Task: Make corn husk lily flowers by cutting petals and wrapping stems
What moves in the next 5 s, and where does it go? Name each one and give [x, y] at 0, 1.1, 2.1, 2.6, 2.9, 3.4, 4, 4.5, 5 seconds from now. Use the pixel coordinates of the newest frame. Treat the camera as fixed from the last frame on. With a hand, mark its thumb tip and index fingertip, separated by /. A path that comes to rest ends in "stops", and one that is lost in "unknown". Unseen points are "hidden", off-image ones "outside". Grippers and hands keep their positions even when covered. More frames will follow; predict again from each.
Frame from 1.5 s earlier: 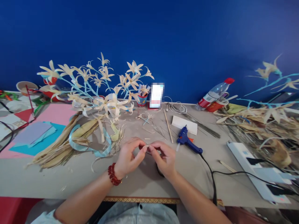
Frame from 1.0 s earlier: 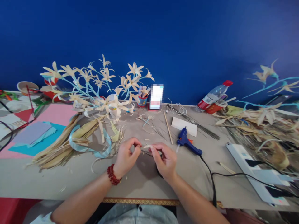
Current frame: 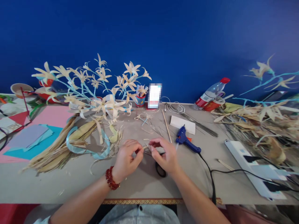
left hand: [142, 150]/[143, 155] [143, 151]/[144, 157] [143, 149]/[142, 156] [142, 149]/[142, 156] [143, 150]/[142, 156] [143, 150]/[142, 157] [141, 149]/[140, 156] [141, 148]/[140, 155] [139, 150]/[147, 148]
right hand: [152, 148]/[150, 144] [149, 150]/[147, 149] [148, 151]/[146, 150] [151, 150]/[149, 147] [149, 150]/[148, 152] [150, 149]/[149, 151] [156, 144]/[155, 147] [155, 145]/[153, 147] [150, 154]/[149, 153]

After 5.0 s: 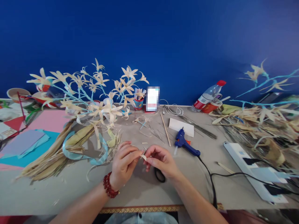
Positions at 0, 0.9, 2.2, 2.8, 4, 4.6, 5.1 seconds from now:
left hand: [137, 155]/[144, 154] [141, 156]/[139, 158] [141, 151]/[141, 156] [146, 156]/[143, 162] [143, 154]/[141, 159] [143, 154]/[141, 159] [141, 151]/[139, 156]

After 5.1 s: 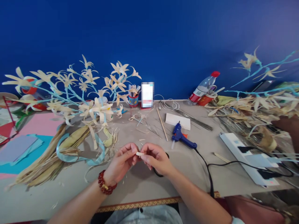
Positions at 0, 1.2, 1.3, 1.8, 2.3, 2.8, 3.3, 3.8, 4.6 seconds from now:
small corn husk petal: [140, 154] [142, 155] [143, 156] [141, 156] [142, 156] [142, 155] [131, 124] [132, 120] hidden
left hand: [136, 149]/[135, 154] [139, 155]/[138, 158] [140, 155]/[138, 159] [137, 155]/[136, 159] [137, 155]/[136, 160] [140, 154]/[138, 157] [130, 124]/[131, 125] [130, 122]/[131, 122] [134, 126]/[136, 124]
right hand: [142, 156]/[143, 156] [145, 153]/[146, 155] [143, 156]/[144, 157] [149, 150]/[148, 152] [146, 151]/[146, 152] [144, 151]/[145, 152] [149, 147]/[149, 151] [146, 154]/[147, 157] [140, 161]/[142, 163]

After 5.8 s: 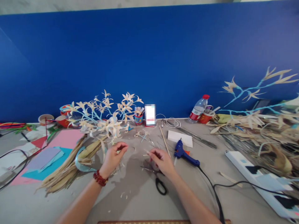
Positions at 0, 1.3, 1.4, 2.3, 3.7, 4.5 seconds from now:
black-handled scissors: [157, 178] [157, 178] [157, 178] [156, 176] [151, 186] [150, 186]
pale corn husk strip: [148, 152] [155, 142] [154, 141] [134, 155] [135, 159] [135, 160]
left hand: [127, 147]/[128, 147] [135, 134]/[134, 132] [133, 134]/[133, 133] [137, 158]/[137, 162] [137, 161]/[140, 160] [138, 161]/[140, 163]
right hand: [150, 153]/[150, 157] [160, 146]/[158, 150] [159, 146]/[157, 150] [159, 181]/[158, 175] [147, 190]/[153, 191] [146, 189]/[153, 193]

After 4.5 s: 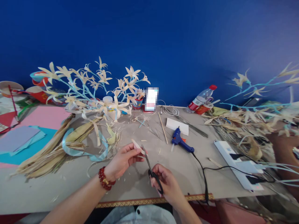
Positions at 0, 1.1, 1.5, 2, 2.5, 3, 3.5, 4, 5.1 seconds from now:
black-handled scissors: [151, 172] [152, 174] [153, 174] [155, 174] [158, 159] [154, 154] [151, 165] [148, 169] [149, 170]
pale corn husk strip: [138, 147] [142, 157] [142, 157] [142, 158] [143, 160] [142, 157] [139, 149] stops
left hand: [141, 149]/[143, 151] [145, 160]/[141, 161] [144, 160]/[140, 161] [145, 161]/[142, 162] [146, 162]/[143, 161] [146, 157]/[144, 158] [140, 149]/[140, 151] stops
right hand: [149, 177]/[154, 178] [152, 181]/[157, 179] [151, 180]/[158, 179] [152, 180]/[160, 179] [154, 169]/[157, 161] [146, 162]/[153, 157] [150, 169]/[152, 168] [147, 176]/[150, 173] [145, 178]/[153, 175]

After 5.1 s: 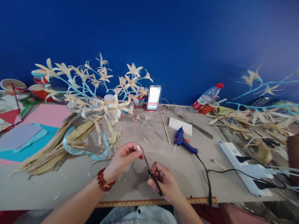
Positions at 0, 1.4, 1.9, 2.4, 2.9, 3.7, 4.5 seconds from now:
black-handled scissors: [150, 172] [153, 173] [154, 175] [153, 174] [156, 171] [159, 155] [150, 173]
pale corn husk strip: [139, 149] [141, 154] [142, 155] [141, 156] [141, 158] [147, 162] [139, 152]
left hand: [141, 151]/[140, 153] [145, 159]/[139, 160] [146, 159]/[141, 161] [146, 160]/[141, 161] [146, 160]/[142, 163] [147, 160]/[144, 162] [142, 155]/[140, 156]
right hand: [146, 180]/[154, 177] [150, 182]/[157, 178] [152, 183]/[157, 178] [149, 182]/[158, 178] [151, 179]/[161, 176] [148, 163]/[156, 156] [149, 181]/[152, 176]

